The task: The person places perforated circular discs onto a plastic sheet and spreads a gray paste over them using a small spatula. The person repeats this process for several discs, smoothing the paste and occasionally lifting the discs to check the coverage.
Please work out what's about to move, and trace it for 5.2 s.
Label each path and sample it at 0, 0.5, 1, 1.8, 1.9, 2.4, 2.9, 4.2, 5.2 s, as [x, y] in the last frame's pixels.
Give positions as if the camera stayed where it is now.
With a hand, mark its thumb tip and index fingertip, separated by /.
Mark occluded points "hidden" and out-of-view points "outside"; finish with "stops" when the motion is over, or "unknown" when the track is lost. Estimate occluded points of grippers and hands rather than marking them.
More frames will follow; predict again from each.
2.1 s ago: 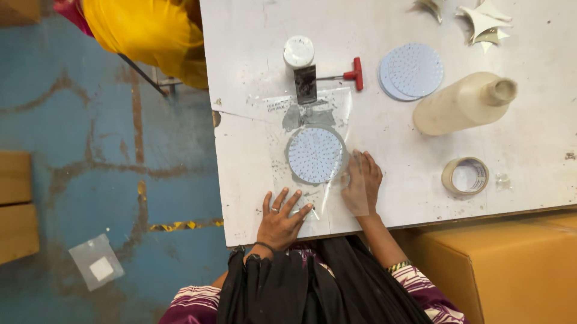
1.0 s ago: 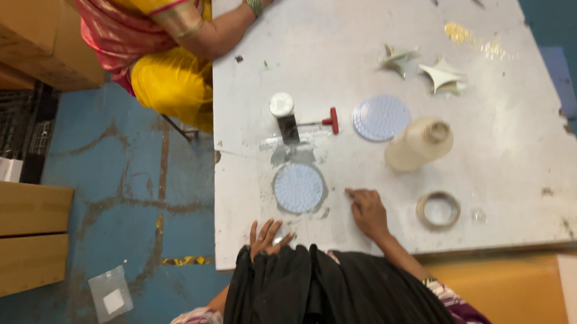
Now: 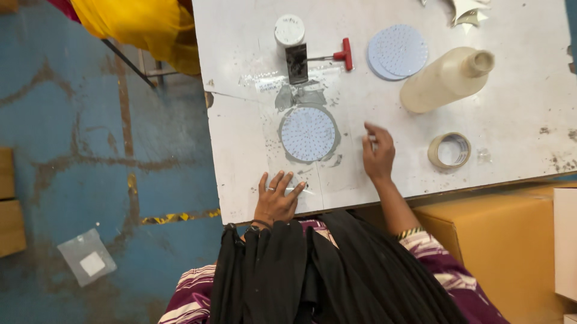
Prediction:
small dark metal spatula: [297, 64] [302, 68] [302, 83] [292, 123] [290, 134] [311, 146] [320, 118] [314, 150] [320, 135]
right hand: [363, 137]/[364, 124] [303, 73]/[318, 28] [310, 84]/[315, 84] [307, 120]/[297, 125] [304, 131]/[297, 137] [323, 148]/[314, 153] [332, 114]/[322, 121] [330, 160]/[323, 162] [333, 126]/[322, 132]

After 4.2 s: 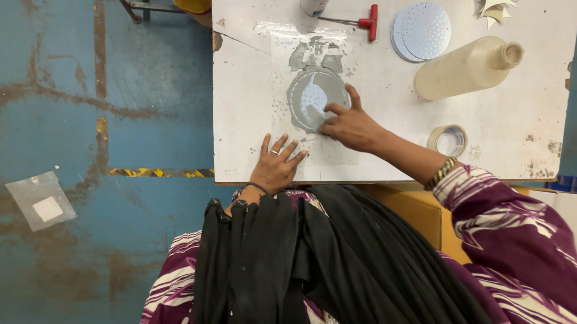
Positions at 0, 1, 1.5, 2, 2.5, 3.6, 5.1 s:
small dark metal spatula: [316, 118] [323, 105] [328, 68] [328, 122] [335, 63] [338, 72] [336, 63]
right hand: [332, 130]/[324, 131] [339, 96]/[326, 101] [329, 83]/[318, 85] [338, 123]/[328, 125] [348, 77]/[336, 76] [346, 79]/[335, 76] [336, 86]/[323, 85]

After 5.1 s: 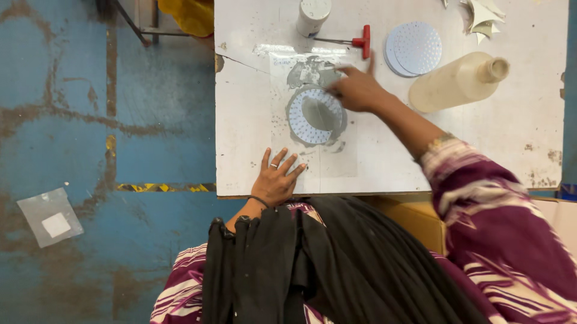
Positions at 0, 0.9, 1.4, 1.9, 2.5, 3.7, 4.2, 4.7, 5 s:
clear plastic stencil sheet: [314, 115] [314, 115] [314, 115] [314, 115] [314, 115] [348, 87] [353, 82] stops
small dark metal spatula: [330, 81] [313, 94] [324, 112] [327, 120] [310, 46] [315, 40] stops
pale blue perforated disc: [316, 115] [316, 115] [316, 115] [316, 115] [316, 115] [257, 173] [247, 176] [242, 184] [251, 183]
left hand: [294, 179]/[304, 167] [293, 176]/[303, 165] [292, 177]/[302, 166] [291, 179]/[302, 167] [291, 176]/[298, 168] [309, 92]/[313, 95] [309, 83]/[308, 89] [315, 84]/[320, 83] [303, 94]/[306, 99]
right hand: [333, 101]/[321, 100] [318, 98]/[316, 100] [336, 119]/[329, 121] [344, 125]/[341, 126] [325, 48]/outside [273, 155]/[274, 131] [260, 203]/[256, 197] [252, 206]/[250, 180] [267, 212]/[253, 166]

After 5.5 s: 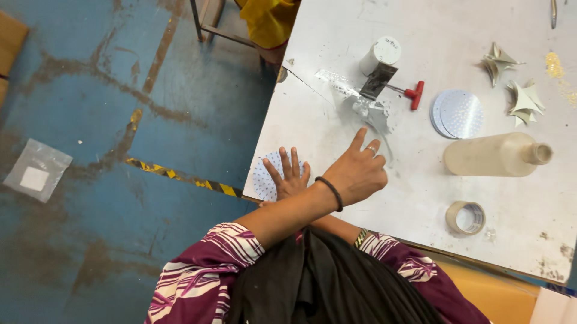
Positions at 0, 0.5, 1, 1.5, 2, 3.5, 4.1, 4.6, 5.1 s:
clear plastic stencil sheet: [380, 131] [380, 146] [375, 129] [389, 126] [409, 118] [364, 145] [365, 143] [363, 142] [359, 151]
pale blue perforated disc: [278, 176] [294, 131] [301, 116] [301, 116] [301, 116] [301, 116] [295, 101] [296, 85] [303, 92]
pale blue perforated disc: [461, 114] [461, 114] [461, 114] [461, 114] [455, 121] [363, 150] stops
left hand: [375, 175]/[366, 175] [374, 176]/[366, 175] [394, 178]/[387, 175] [395, 154]/[404, 144] [406, 120]/[408, 115] [340, 195]/[351, 186] [355, 191]/[364, 179] [355, 192]/[360, 180] [330, 196]/[342, 189]
right hand: [256, 204]/[264, 162] [275, 158]/[290, 112] [327, 162]/[321, 167] [337, 170]/[336, 164] [410, 123]/[438, 115] [335, 197]/[341, 180] [296, 147]/[297, 131] [286, 141]/[287, 123] [353, 205]/[359, 188]

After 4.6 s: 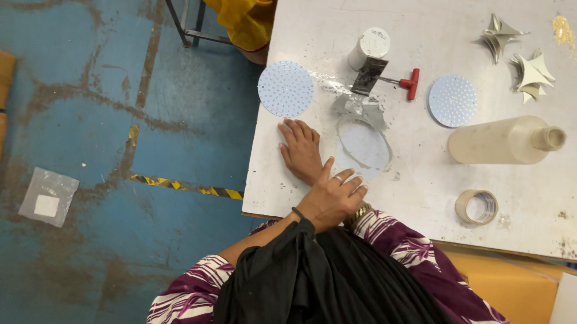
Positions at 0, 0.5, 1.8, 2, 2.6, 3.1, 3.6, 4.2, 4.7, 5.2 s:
clear plastic stencil sheet: [363, 142] [362, 150] [360, 156] stops
left hand: [357, 200]/[361, 187] [333, 203]/[345, 194] [330, 213]/[343, 204] [328, 213]/[340, 203] [332, 214]/[339, 204] [332, 214]/[340, 205] [330, 214]/[341, 205] [331, 213]/[341, 205] [327, 214]/[341, 205] [326, 214]/[340, 205]
right hand: [283, 148]/[282, 129] [359, 206]/[364, 189] [371, 180]/[389, 158] [370, 179]/[391, 157] [373, 173]/[390, 156] [372, 171]/[394, 155] [373, 170]/[398, 155] [373, 168]/[397, 153] [377, 167]/[396, 153] [371, 169]/[392, 151]

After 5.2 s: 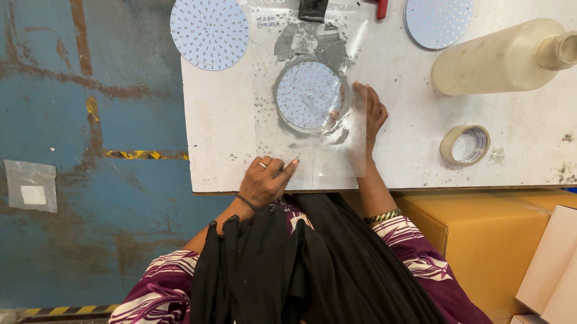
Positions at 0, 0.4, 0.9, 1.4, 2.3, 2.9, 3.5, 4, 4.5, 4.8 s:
right hand: [333, 112]/[354, 86] [330, 121]/[357, 87] [338, 112]/[358, 88] [332, 113]/[349, 90] [335, 116]/[347, 98] stops

